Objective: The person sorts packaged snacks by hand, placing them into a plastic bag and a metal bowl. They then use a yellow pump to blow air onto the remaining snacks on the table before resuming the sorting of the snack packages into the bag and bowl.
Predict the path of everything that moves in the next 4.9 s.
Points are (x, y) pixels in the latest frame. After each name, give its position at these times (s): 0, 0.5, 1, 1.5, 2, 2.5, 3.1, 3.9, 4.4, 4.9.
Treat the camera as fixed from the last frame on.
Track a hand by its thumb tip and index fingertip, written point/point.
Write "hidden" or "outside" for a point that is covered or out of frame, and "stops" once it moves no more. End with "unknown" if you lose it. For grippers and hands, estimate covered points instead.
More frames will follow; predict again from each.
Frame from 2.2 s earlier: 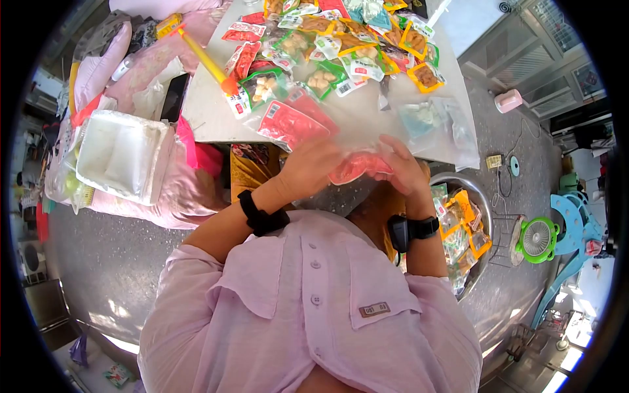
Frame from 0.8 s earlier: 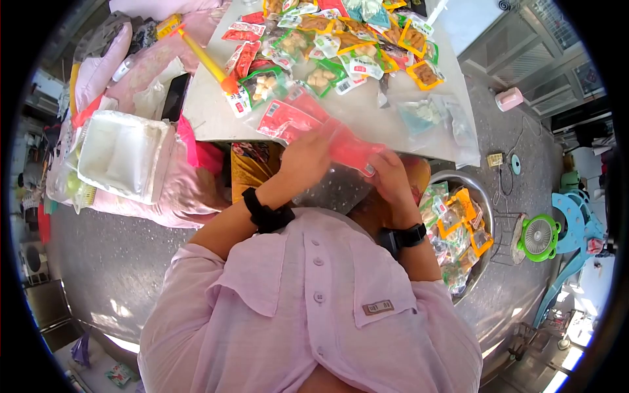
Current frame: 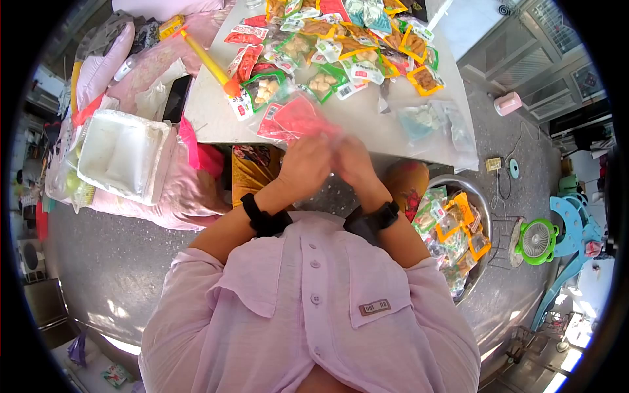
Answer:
red snack packet: (311, 120) (301, 116) (305, 120) (334, 179) (398, 204) hidden hidden hidden hidden hidden
clear zip bag with red snack packets: (293, 120) (295, 120) (303, 123) (338, 171) (415, 198) (468, 226) (476, 210) hidden hidden hidden
left hand: (326, 161)/(328, 154) (326, 170)/(330, 158) (312, 145)/(315, 142) (312, 140)/(318, 138) (331, 156)/(335, 152) (304, 183)/(304, 184) (292, 186)/(293, 186) (187, 148)/(185, 145) (144, 159)/(142, 161) (144, 145)/(145, 147)
right hand: (336, 141)/(326, 133) (337, 141)/(334, 136) (356, 143)/(369, 119) (356, 175)/(359, 159) (415, 199)/(416, 196) (471, 237)/(471, 237) (477, 217)/(477, 216) (435, 183)/(436, 180) (438, 171)/(440, 166) (413, 154)/(414, 147)

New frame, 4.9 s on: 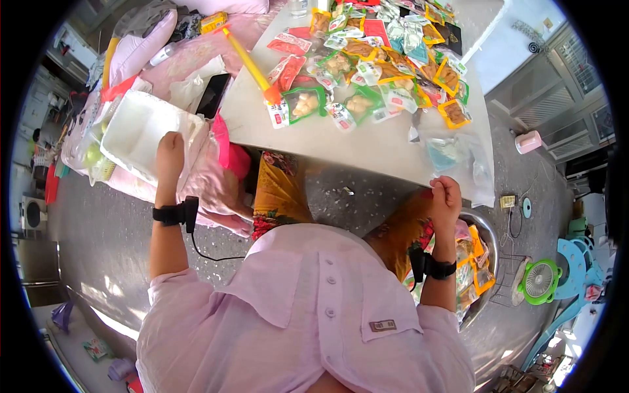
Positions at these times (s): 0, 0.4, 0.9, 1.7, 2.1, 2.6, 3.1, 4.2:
clear zip bag: hidden (275, 148) (320, 167) (308, 171) (309, 171) (281, 106) (269, 134) (292, 124)
green and white snack packet: (355, 106) (355, 106) (355, 106) (355, 106) (355, 106) (355, 106) (360, 101) (379, 149)
left hand: (178, 135)/(178, 136) (285, 142)/(284, 150) (319, 164)/(311, 156) (318, 178)/(318, 178) (316, 176)/(319, 179) (289, 157)/(287, 149) (299, 150)/(298, 138) (329, 149)/(330, 135)
right hand: (437, 185)/(439, 178) (346, 161)/(347, 155) (327, 164)/(325, 167) (325, 166)/(321, 170) (329, 166)/(325, 175) (317, 153)/(320, 153) (337, 119)/(349, 103) (390, 154)/(391, 146)

